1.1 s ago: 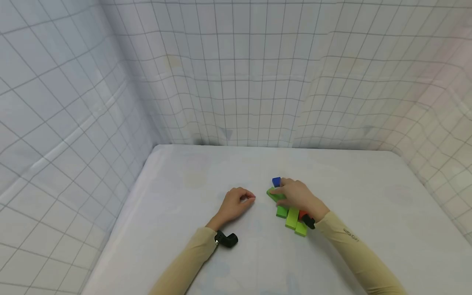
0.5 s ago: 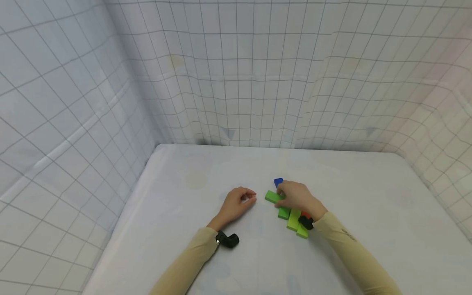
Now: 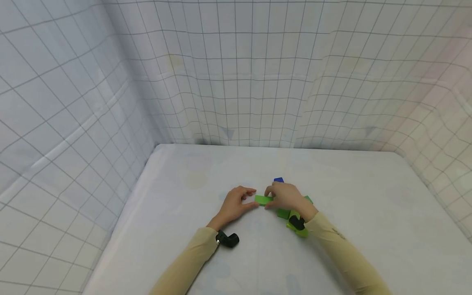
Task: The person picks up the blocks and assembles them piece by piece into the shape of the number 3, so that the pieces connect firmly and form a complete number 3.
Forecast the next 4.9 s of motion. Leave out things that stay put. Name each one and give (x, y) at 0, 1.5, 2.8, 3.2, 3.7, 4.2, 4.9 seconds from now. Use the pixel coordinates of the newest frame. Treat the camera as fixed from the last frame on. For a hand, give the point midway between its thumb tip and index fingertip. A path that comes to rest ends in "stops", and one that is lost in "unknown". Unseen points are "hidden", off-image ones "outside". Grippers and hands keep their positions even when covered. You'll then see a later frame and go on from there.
blue square block: (279, 180) (279, 180) (273, 189) (274, 196) (271, 200) stops
green square block: (283, 213) (291, 206) stops
right hand: (258, 203) (279, 212) (268, 192) (267, 199) (261, 202) stops

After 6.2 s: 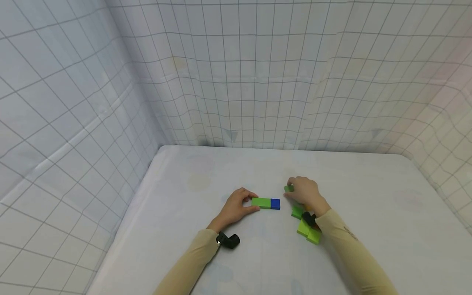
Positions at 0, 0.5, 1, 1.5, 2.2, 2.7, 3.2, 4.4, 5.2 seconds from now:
green square block: (289, 188) (283, 190) (281, 192) (280, 194) stops
green square block: (297, 212) (297, 212) (297, 212) (297, 212) (297, 212) (297, 212) (297, 212) (285, 218) (283, 217)
right hand: (279, 190) (272, 191) (273, 193) (268, 197) (269, 202) (269, 202) (283, 213) (278, 220) (276, 218)

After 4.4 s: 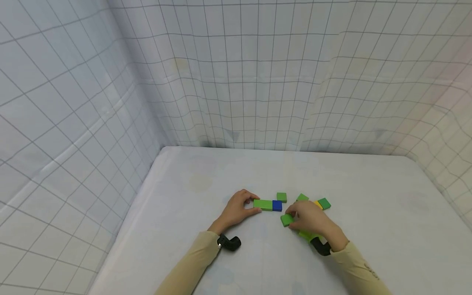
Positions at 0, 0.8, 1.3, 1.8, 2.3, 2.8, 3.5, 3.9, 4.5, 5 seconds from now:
green square block: (302, 198) (302, 198) (302, 198) (302, 198) (302, 198) (302, 198) (301, 208) (300, 223) (293, 234) (289, 232)
long lime block: (305, 234) (305, 234) (305, 234) (310, 229) (317, 224) (324, 219) stops
right hand: (280, 221) (278, 219) (279, 219) (296, 233) (303, 228) (302, 214) (295, 211) (294, 225) (288, 237) (283, 236)

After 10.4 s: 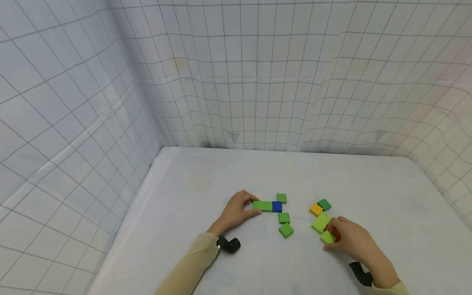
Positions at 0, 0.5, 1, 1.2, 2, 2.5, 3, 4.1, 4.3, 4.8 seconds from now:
long orange-red block: (335, 233) (335, 233) (340, 232) (341, 231) (333, 224) (296, 253) (276, 250) (266, 234) stops
right hand: (319, 242) (319, 249) (326, 239) (332, 235) (324, 228) (289, 255) (273, 253) (266, 236) stops

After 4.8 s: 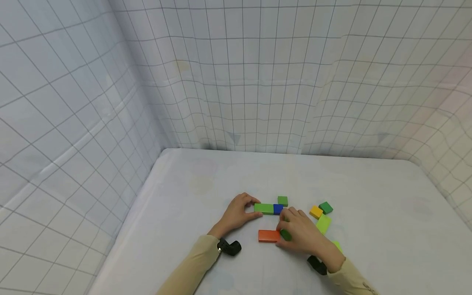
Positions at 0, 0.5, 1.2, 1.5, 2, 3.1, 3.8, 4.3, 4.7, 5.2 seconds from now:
lime square block: (338, 246) (338, 246) (336, 246) (335, 246) (334, 245) (289, 267) (254, 267) (247, 257) (247, 249) (247, 244)
right hand: (270, 239) (271, 239) (274, 236) (299, 238) (317, 248) (280, 270) (249, 270) (241, 260) (241, 254) (243, 249)

